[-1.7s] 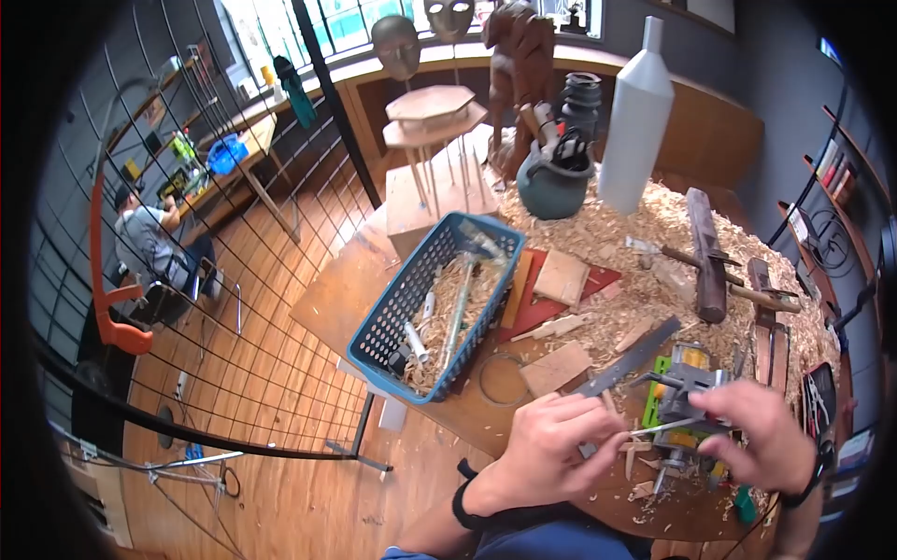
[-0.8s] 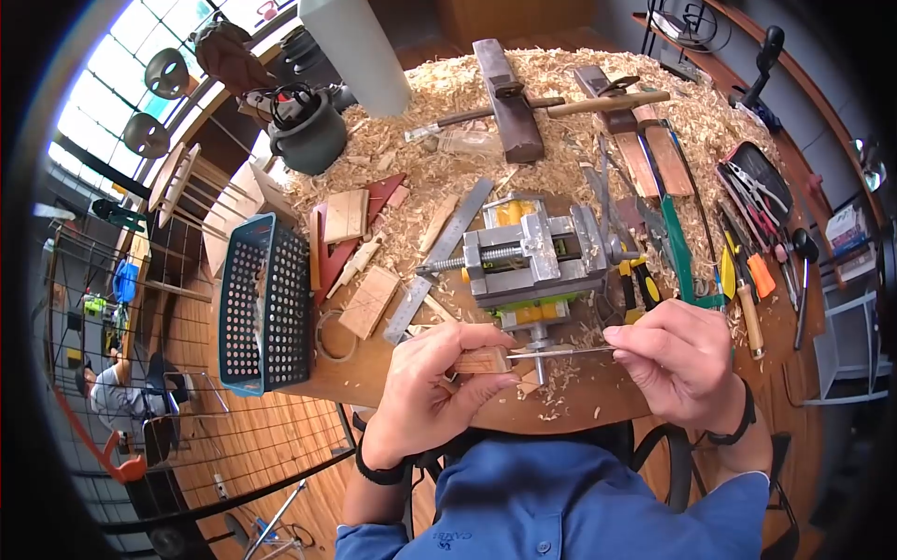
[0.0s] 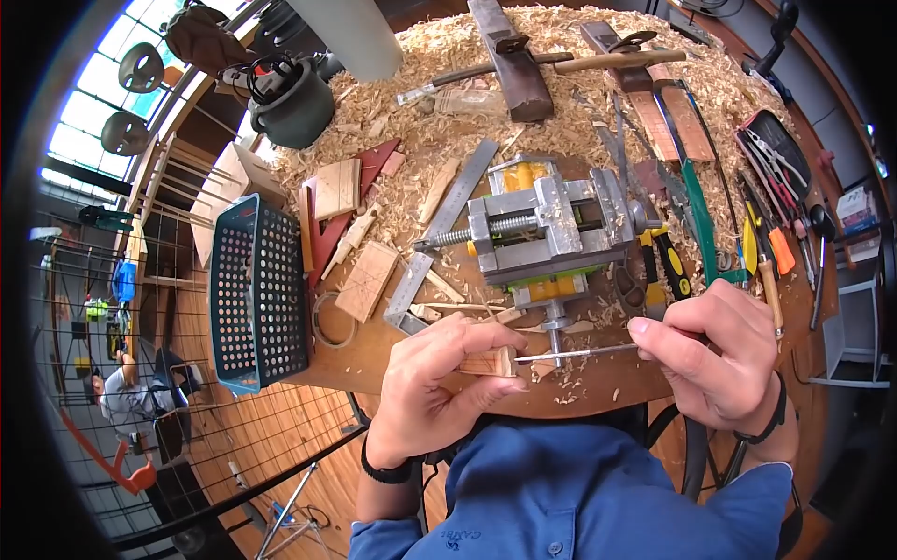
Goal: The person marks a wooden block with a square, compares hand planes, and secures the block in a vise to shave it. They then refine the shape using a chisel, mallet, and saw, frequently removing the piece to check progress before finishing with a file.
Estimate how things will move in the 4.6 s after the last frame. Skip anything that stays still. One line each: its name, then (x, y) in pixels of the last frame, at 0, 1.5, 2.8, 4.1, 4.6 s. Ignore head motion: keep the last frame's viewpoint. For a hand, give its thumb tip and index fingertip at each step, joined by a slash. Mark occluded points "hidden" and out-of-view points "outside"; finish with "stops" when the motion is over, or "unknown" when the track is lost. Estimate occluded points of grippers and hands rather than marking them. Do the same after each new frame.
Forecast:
small wooden block: (485, 363) (491, 406) (470, 388) (469, 389) (466, 400)
thin metal file with red handle: (603, 350) (572, 411) (533, 396) (534, 395) (576, 395)
left hand: (529, 387)/(509, 342) (532, 411)/(506, 383) (468, 332)/(445, 378) (468, 335)/(444, 378) (477, 349)/(448, 395)
right hand: (654, 344)/(638, 325) (648, 397)/(615, 386) (579, 413)/(550, 391) (575, 412)/(544, 386) (612, 389)/(604, 360)

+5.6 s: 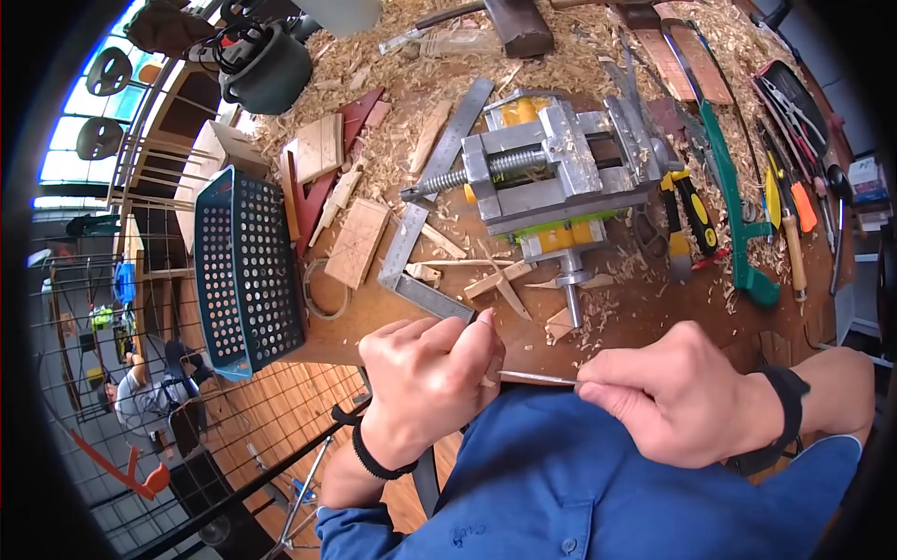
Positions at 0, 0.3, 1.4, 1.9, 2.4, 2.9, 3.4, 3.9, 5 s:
small wooden block: (489, 378) (488, 371) (496, 406) (483, 378) (491, 374) (483, 382) (485, 372) (485, 379) hidden
thin metal file with red handle: (558, 381) (560, 372) (560, 397) (536, 379) (531, 375) (523, 376) (528, 367) (529, 376) (581, 382)
left hand: (482, 317)/(456, 365) (481, 323)/(459, 362) (509, 388)/(468, 399) (485, 326)/(453, 371) (496, 331)/(463, 367) (494, 360)/(457, 390) (488, 330)/(453, 369) (477, 331)/(444, 379) (501, 372)/(520, 364)
right hand: (596, 390)/(595, 388) (611, 353)/(603, 343) (614, 363)/(585, 356) (576, 389)/(540, 376) (589, 376)/(550, 363) (573, 356)/(536, 349) (573, 366)/(549, 360) (575, 386)/(541, 367) (608, 394)/(596, 416)

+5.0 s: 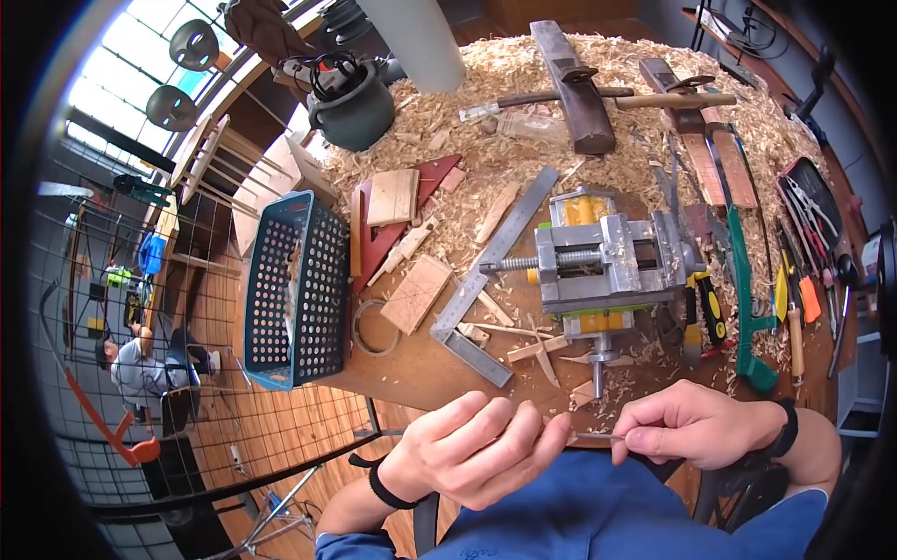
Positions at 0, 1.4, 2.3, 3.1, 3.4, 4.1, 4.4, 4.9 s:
thin metal file with red handle: (603, 437) (601, 403) (614, 396) (599, 398) (607, 388) (601, 406) (597, 403) (594, 401)
left hand: (543, 422)/(563, 416) (551, 422)/(561, 390) (540, 407)/(568, 370) (544, 412)/(549, 383) (553, 404)/(573, 371) (551, 419)/(562, 380) (557, 417)/(562, 387) (557, 421)/(555, 394)
right hand: (624, 447)/(611, 466) (650, 397)/(634, 389) (641, 406)/(624, 396) (640, 407)/(631, 394) (636, 405)/(628, 395) (627, 424)/(616, 413) (641, 404)/(630, 393) (636, 404)/(629, 384)

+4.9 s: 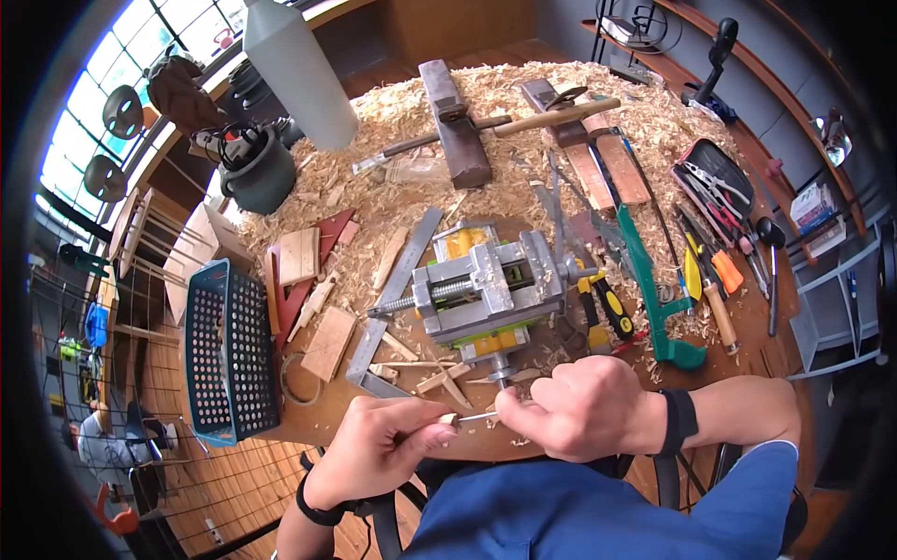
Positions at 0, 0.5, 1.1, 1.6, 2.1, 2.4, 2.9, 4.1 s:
small wooden block: (446, 420) (456, 408) (454, 417) (457, 427) (461, 439) (471, 426) stops
thin metal file with red handle: (486, 414) (497, 407) (499, 412) (498, 432) (490, 430) (502, 422) stops
left hand: (454, 438)/(449, 414) (461, 431)/(461, 404) (461, 431)/(455, 410) (449, 438)/(460, 433) (471, 448)/(462, 413) (438, 438)/(461, 411) (450, 432)/(458, 406) (465, 441)/(457, 415)
right hand: (530, 411)/(518, 394) (538, 397)/(526, 384) (547, 403)/(524, 394) (511, 434)/(508, 430) (527, 435)/(514, 423) (539, 427)/(525, 417) (533, 428)/(516, 416) (535, 419)/(517, 413)

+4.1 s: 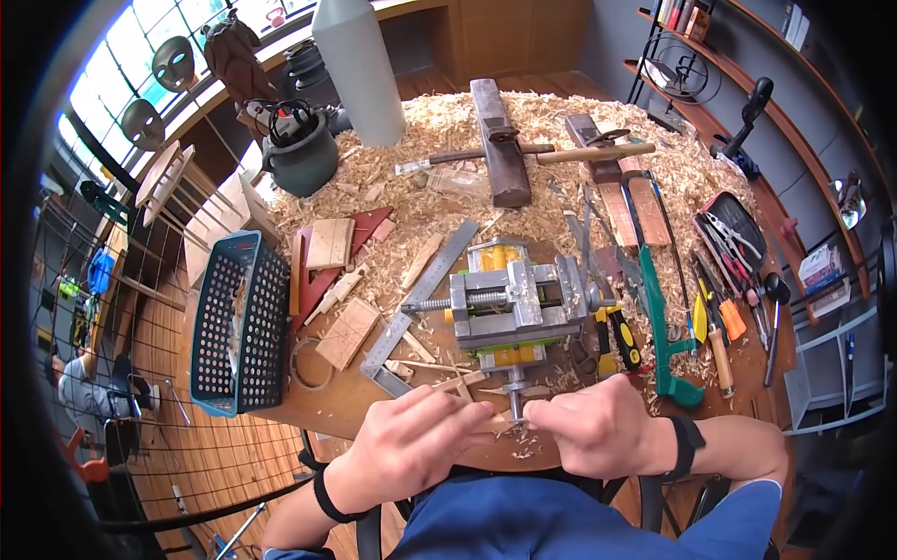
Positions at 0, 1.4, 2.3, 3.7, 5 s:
small wooden block: (493, 423) (491, 419) (486, 409) (451, 394) (436, 424)
thin metal file with red handle: (520, 421) (523, 416) (521, 406) (528, 390) (515, 430)
left hand: (485, 440)/(483, 413) (471, 431)/(484, 405) (473, 418)/(479, 385) (441, 396)/(439, 380) (414, 416)/(432, 403)
right hand: (549, 429)/(534, 421) (550, 432)/(537, 425) (545, 417)/(538, 405) (560, 397)/(547, 378) (546, 423)/(537, 411)

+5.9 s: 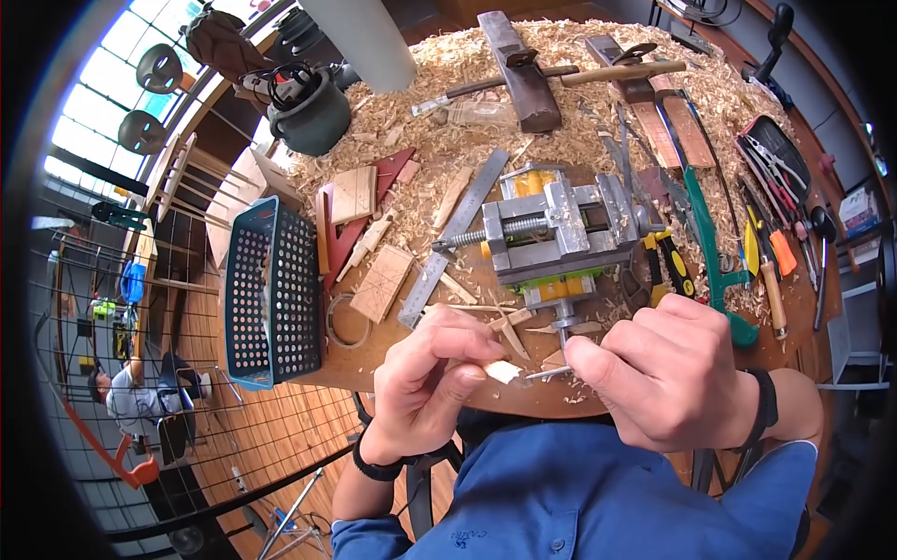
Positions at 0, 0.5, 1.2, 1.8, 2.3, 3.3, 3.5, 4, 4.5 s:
small wooden block: (500, 372) (508, 370) (493, 375) (478, 348) (496, 359) (474, 359) (457, 354) (456, 355) (461, 360)
thin metal file with red handle: (558, 371) (558, 362) (567, 362) (579, 329) (560, 324) (573, 319) (575, 291) (554, 348) (564, 353)
left hand: (490, 373)/(492, 354) (520, 394)/(503, 361) (519, 394)/(501, 353) (499, 358)/(480, 326) (514, 367)/(491, 343) (506, 368)/(476, 343) (491, 372)/(451, 334) (492, 373)/(451, 335) (483, 375)/(462, 345)
right hand: (608, 368)/(580, 349) (600, 364)/(582, 339) (604, 366)/(604, 355) (619, 331)/(616, 311) (600, 339)/(590, 322) (579, 323)/(603, 321) (605, 317)/(590, 294) (608, 353)/(550, 319) (619, 360)/(587, 331)

